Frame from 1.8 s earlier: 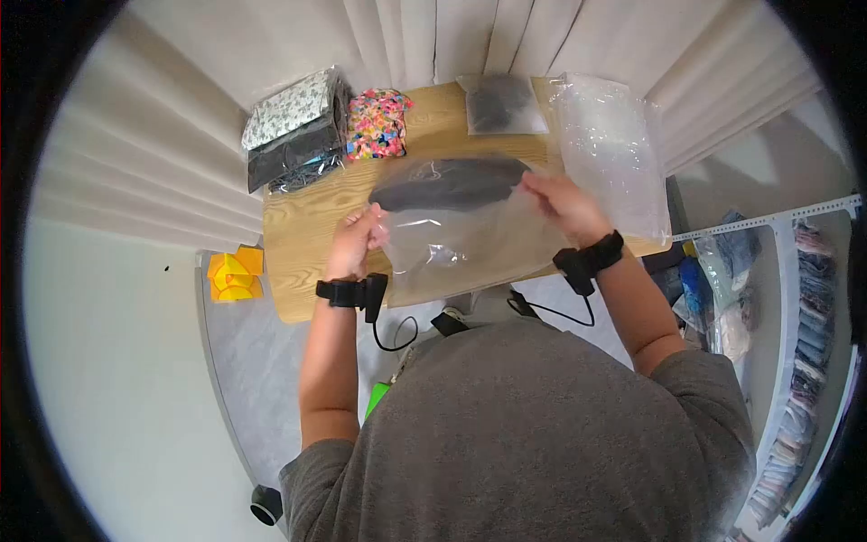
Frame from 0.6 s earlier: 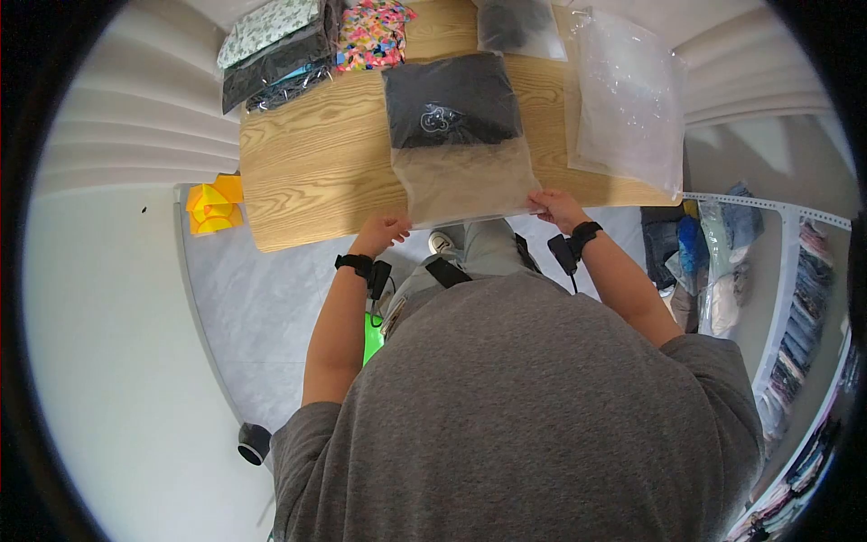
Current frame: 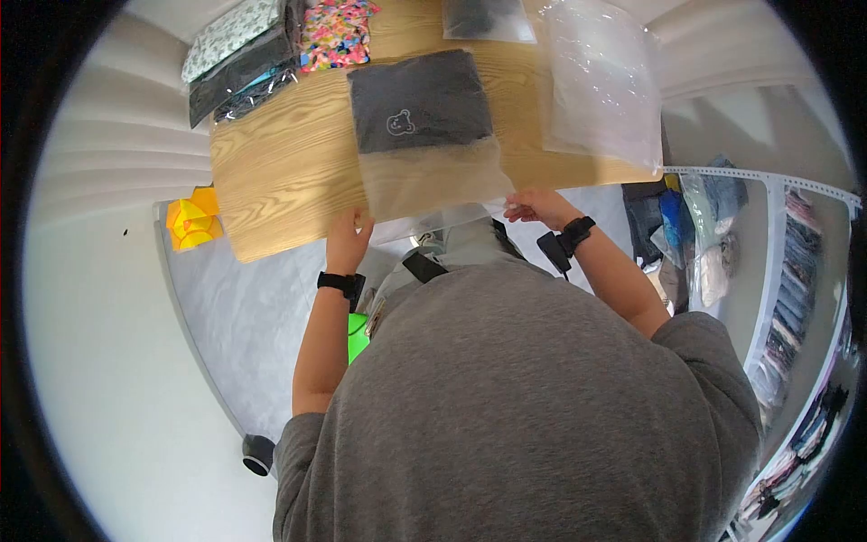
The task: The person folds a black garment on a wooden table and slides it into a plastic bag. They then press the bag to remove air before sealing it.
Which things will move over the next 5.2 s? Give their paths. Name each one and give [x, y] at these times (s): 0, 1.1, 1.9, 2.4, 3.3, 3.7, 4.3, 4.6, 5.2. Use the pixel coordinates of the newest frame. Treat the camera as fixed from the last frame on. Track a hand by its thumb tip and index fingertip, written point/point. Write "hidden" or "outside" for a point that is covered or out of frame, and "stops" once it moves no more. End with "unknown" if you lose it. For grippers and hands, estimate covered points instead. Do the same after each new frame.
black garment in clear plastic bag: [425, 133] [428, 133] [425, 129] [428, 122] [428, 124] [425, 124] [420, 120] [417, 109] [411, 107]
left hand: [370, 222]/[362, 213] [480, 208]/[477, 204] [363, 186]/[381, 164] [366, 164]/[372, 171] [365, 157]/[376, 177] [362, 157]/[372, 175] [357, 157]/[349, 155] [413, 122]/[396, 94] [414, 121]/[399, 95]
right hand: [510, 196]/[510, 207] [507, 189]/[523, 202] [495, 168]/[477, 152] [501, 158]/[491, 154] [516, 116]/[505, 129] [503, 129]/[502, 138] [434, 127]/[427, 104] [433, 119]/[420, 98] [430, 119]/[416, 100]

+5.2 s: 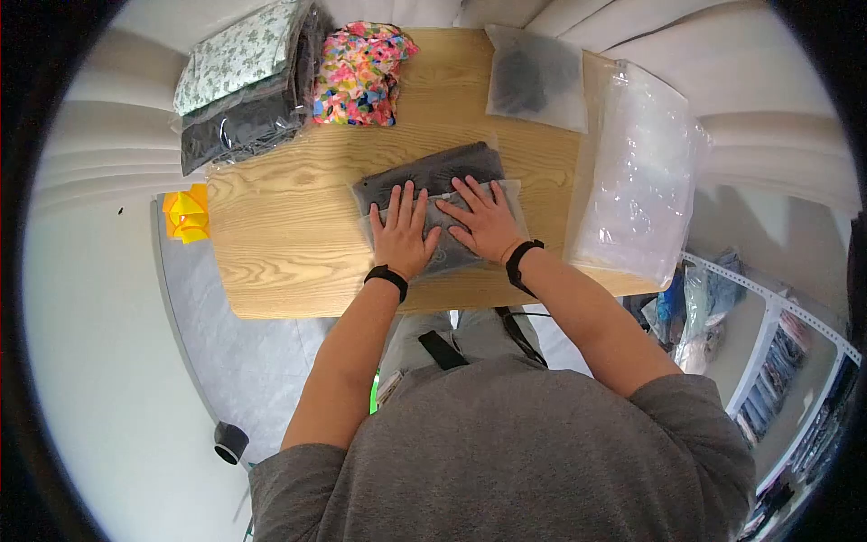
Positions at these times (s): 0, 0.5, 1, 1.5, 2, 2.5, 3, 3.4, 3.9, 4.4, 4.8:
black garment in clear plastic bag: [435, 210] [439, 214] [439, 214] [440, 214] [446, 212] [440, 213] [435, 219] [438, 216] [445, 234] [420, 239] [414, 236]

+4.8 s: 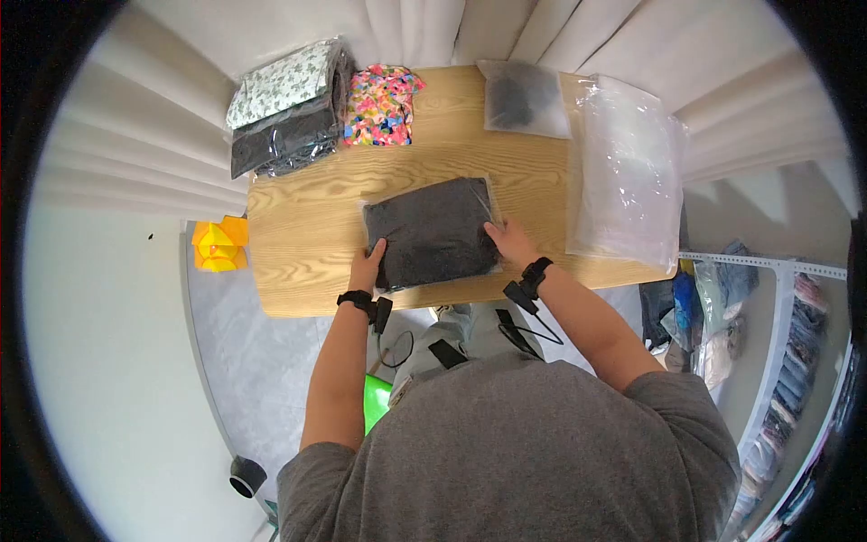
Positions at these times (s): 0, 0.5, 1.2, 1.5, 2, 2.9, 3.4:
black garment in clear plastic bag: [431, 233] [429, 232] [429, 228] [430, 230] [417, 240] [280, 84] [278, 83]
left hand: [383, 241]/[374, 246] [394, 247]/[377, 246] [394, 241]/[372, 253] [391, 244]/[372, 257] [367, 271]/[353, 258] [245, 113]/[230, 105] [245, 117]/[224, 110]
right hand: [486, 225]/[498, 223] [469, 234]/[494, 227] [476, 226]/[497, 222] [477, 228]/[487, 229] [478, 240]/[475, 240] [326, 79]/[345, 77] [335, 75]/[348, 74]

